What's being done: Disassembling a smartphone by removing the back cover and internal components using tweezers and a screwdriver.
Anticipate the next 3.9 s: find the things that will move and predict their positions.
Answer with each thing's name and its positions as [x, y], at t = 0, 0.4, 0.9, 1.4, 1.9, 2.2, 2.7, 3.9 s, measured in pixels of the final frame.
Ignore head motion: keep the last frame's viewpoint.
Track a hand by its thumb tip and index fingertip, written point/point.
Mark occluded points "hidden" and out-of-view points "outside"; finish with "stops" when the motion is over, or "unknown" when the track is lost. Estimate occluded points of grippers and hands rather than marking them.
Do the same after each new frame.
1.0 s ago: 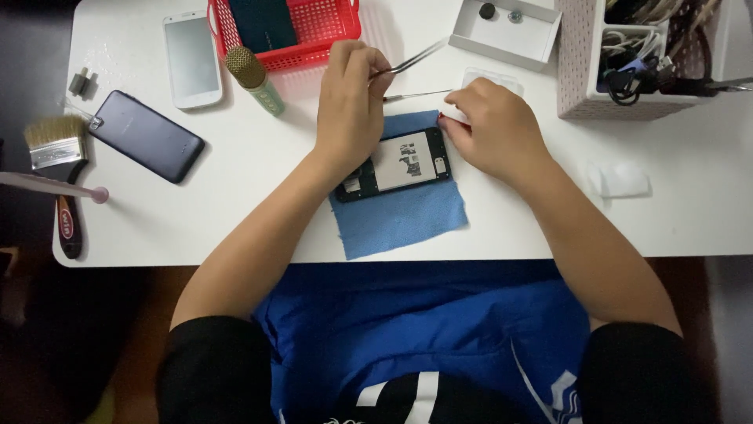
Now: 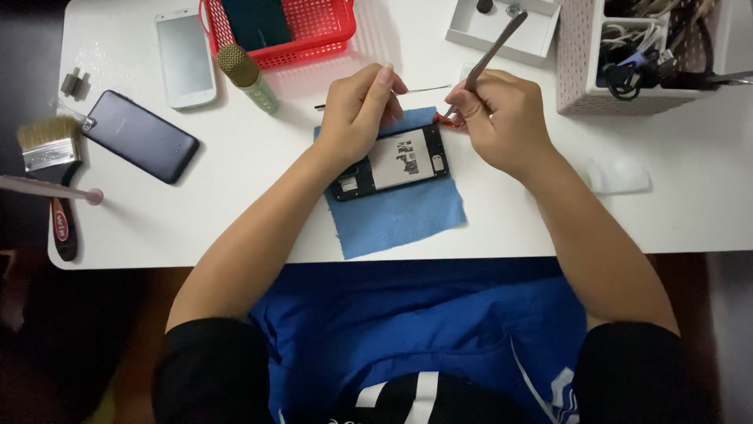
metal tweezers: [486, 60] [475, 67] [472, 71] [475, 67] [471, 69] [467, 78] [473, 74] [479, 83]
left hand: [387, 72]/[403, 98] [391, 75]/[405, 104] [393, 76]/[405, 106] [395, 78]/[406, 108] [396, 81]/[406, 111] [399, 82]/[406, 110] stops
right hand: [452, 90]/[450, 102] [446, 97]/[449, 108] [444, 97]/[448, 112] [446, 100]/[466, 118] [435, 108]/[447, 116] [436, 109]/[448, 119] [435, 108]/[446, 119] [442, 108]/[456, 128]

